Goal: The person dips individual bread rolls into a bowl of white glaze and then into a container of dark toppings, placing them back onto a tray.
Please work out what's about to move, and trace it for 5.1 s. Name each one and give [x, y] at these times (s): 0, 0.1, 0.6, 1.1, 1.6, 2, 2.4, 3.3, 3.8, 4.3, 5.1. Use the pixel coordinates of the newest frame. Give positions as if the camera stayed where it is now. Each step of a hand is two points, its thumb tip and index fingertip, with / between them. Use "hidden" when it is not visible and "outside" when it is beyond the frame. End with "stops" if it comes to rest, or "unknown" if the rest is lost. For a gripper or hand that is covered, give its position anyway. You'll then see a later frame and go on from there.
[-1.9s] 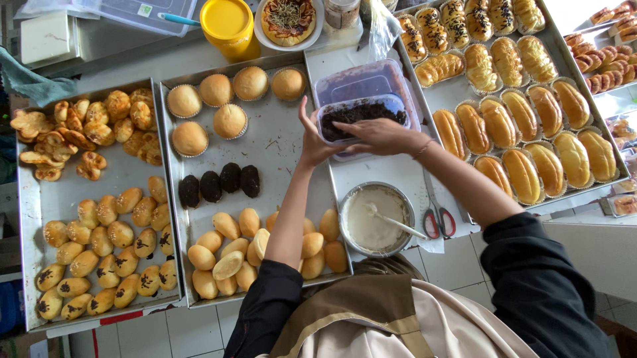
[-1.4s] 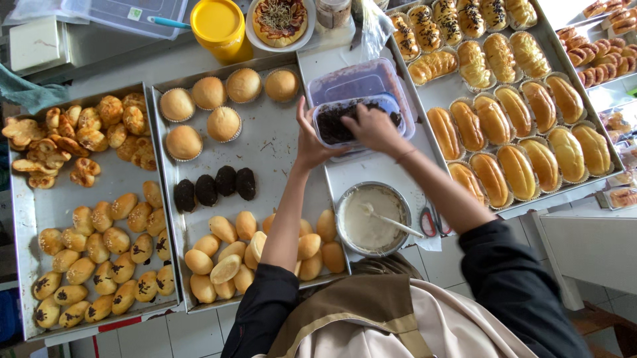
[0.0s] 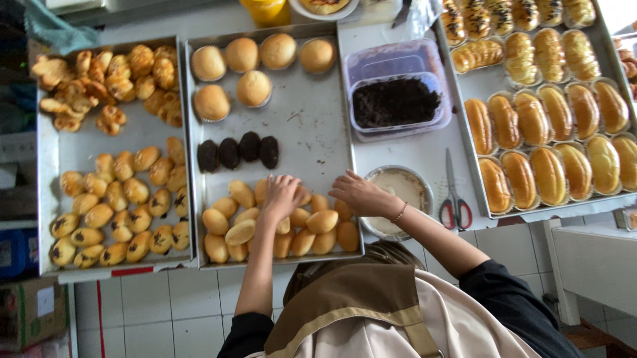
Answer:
small oval bread roll: [343, 209] [342, 212] [341, 187] [386, 196] [369, 213] [374, 209] [374, 210] [384, 211] [408, 214] [413, 209] [416, 206]
small oval bread roll: [302, 196] [300, 200] [296, 209] [314, 200] [329, 201] [336, 205] [335, 209] [349, 217] [395, 220] [404, 218] [414, 217]
left hand: [305, 192]/[299, 182] [310, 199]/[300, 185] [304, 193]/[300, 183] [308, 179]/[321, 170] [334, 189]/[333, 173] [340, 192]/[338, 176] [339, 195]/[338, 179] [356, 208]/[350, 184] [385, 207]/[383, 189] [389, 206]/[386, 200] [394, 208]/[393, 203]
right hand: [344, 198]/[330, 191] [339, 213]/[335, 206] [342, 196]/[345, 181] [387, 202]/[399, 192] [365, 224]/[378, 209] [369, 218]/[377, 212] [371, 216]/[385, 211] [381, 222]/[393, 212] [411, 226]/[416, 210] [414, 210]/[420, 206] [406, 210]/[414, 214]

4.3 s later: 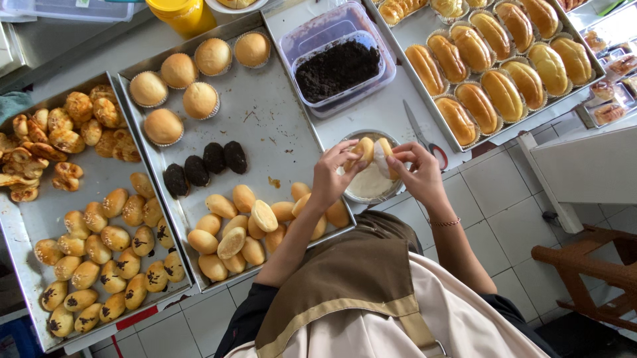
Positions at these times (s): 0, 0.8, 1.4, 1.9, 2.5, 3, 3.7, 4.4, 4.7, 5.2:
small oval bread roll: [361, 154] [364, 148] [363, 151] [371, 150] [363, 146] [361, 150] [356, 165] [347, 147] [338, 145] [353, 146]
left hand: [364, 164]/[359, 159] [369, 163]/[365, 159] [357, 163]/[360, 161] [368, 163]/[363, 162] [363, 156]/[363, 156] [353, 156]/[355, 157] [342, 162]/[340, 165] [334, 152]/[336, 157] [326, 151]/[329, 155] [341, 156]/[343, 157]
right hand: [387, 159]/[392, 153] [380, 161]/[388, 162] [388, 161]/[387, 159] [388, 156]/[392, 157] [382, 160]/[385, 161] [393, 157]/[391, 156] [394, 151]/[394, 148] [378, 173]/[377, 172] [391, 171]/[389, 169] [395, 150]/[396, 152]

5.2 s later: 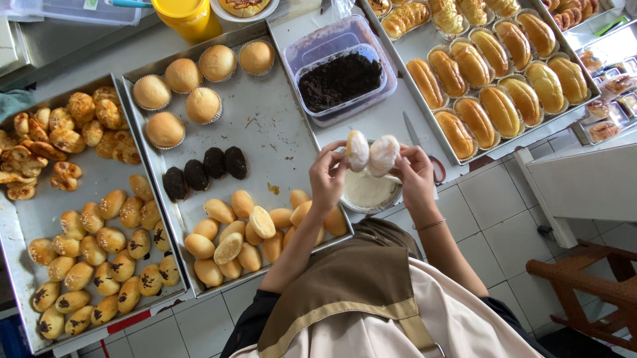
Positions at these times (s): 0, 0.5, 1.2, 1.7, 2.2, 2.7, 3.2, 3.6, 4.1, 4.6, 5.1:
small oval bread roll: [383, 155] [381, 137] [386, 65] [343, 69] [344, 80] [343, 83] [344, 79] [345, 73] [349, 69] [349, 75] [344, 70]
small oval bread roll: [357, 150] [345, 153] [331, 135] [320, 109] [309, 81] stops
left hand: [345, 160]/[347, 160] [341, 164]/[341, 165] [326, 140]/[326, 137] [327, 91]/[319, 85] [343, 117]/[296, 57] stops
right hand: [398, 155]/[399, 157] [392, 143]/[393, 148] [397, 72]/[399, 72] [345, 78]/[348, 72] [352, 93]/[347, 93] [354, 92]/[354, 93] [352, 81]/[349, 79] [361, 71]/[361, 70] [355, 62]/[354, 60] [354, 67]/[354, 65] [356, 68]/[358, 66]

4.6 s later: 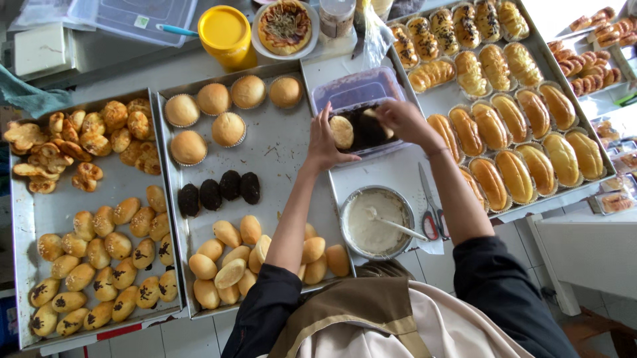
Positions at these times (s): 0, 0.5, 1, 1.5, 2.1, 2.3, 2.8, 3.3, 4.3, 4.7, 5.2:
small oval bread roll: [375, 123] [373, 120] [369, 121] [368, 125] [373, 120] [366, 119] [280, 175] [273, 180] stops
left hand: [360, 159]/[328, 101] [361, 160]/[328, 102] [361, 160]/[329, 102] [361, 160]/[328, 101] [345, 143]/[308, 108] [301, 139]/[271, 120] [232, 171]/[215, 163] [342, 162]/[306, 113] [359, 157]/[319, 106] stops
right hand: [380, 115]/[380, 113] [383, 117]/[385, 116] [377, 123]/[378, 125] [381, 121]/[380, 123] [384, 118]/[389, 123] [379, 117]/[381, 118] [290, 167]/[293, 166] [379, 118]/[381, 109] [385, 126]/[389, 99] [378, 126]/[373, 101] [338, 131]/[347, 130]

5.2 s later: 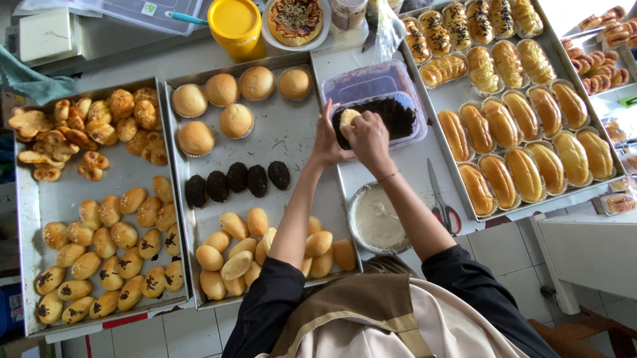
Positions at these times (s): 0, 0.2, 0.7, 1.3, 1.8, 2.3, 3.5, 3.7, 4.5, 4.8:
small oval bread roll: [349, 122] [350, 122] [369, 120] [353, 132] [361, 120] [371, 121] [349, 133] [353, 132] [380, 117] [361, 119]
left hand: [362, 154]/[327, 101] [361, 154]/[328, 101] [364, 156]/[328, 102] [362, 155]/[325, 101] [362, 157]/[328, 102] [363, 156]/[328, 101] [361, 157]/[327, 103] [363, 158]/[327, 104] [361, 163]/[324, 105] [343, 162]/[296, 114]
right hand: [345, 127]/[354, 126] [346, 130]/[355, 130] [366, 127]/[369, 128] [359, 141]/[356, 135] [367, 119]/[364, 117] [387, 118]/[385, 115] [356, 140]/[354, 138] [363, 142]/[354, 139] [392, 106]/[391, 103] [380, 108]/[379, 108]

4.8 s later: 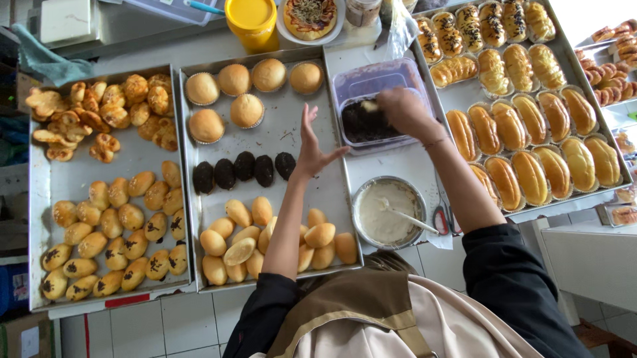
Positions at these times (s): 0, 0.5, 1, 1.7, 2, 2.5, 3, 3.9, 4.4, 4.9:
small oval bread roll: [369, 112] [310, 154] [302, 154] stops
small oval bread roll: [320, 235] [320, 235] [320, 235] [331, 237] [390, 214] [381, 214] [381, 205] [391, 204] [376, 199] [384, 202]
small oval bread roll: [272, 231] [272, 231] [272, 231] [284, 234] [312, 217] [353, 202] [355, 202] [368, 195] [352, 198] [353, 199]
left hand: [349, 154]/[305, 105] [265, 168]/[235, 148] [240, 199]/[231, 188] [300, 235]/[283, 224] [319, 213]/[308, 204] [340, 200]/[346, 187] [349, 200]/[350, 192] [365, 203]/[362, 184] [352, 204]/[347, 186] [352, 204]/[348, 186]
right hand: [388, 103]/[387, 103] [324, 142]/[325, 142] [316, 151]/[316, 146] [328, 247]/[337, 223] [388, 214]/[395, 201] [377, 225]/[385, 215] [378, 213]/[384, 211] [392, 217]/[393, 210] [376, 209]/[378, 206] [381, 213]/[389, 215]

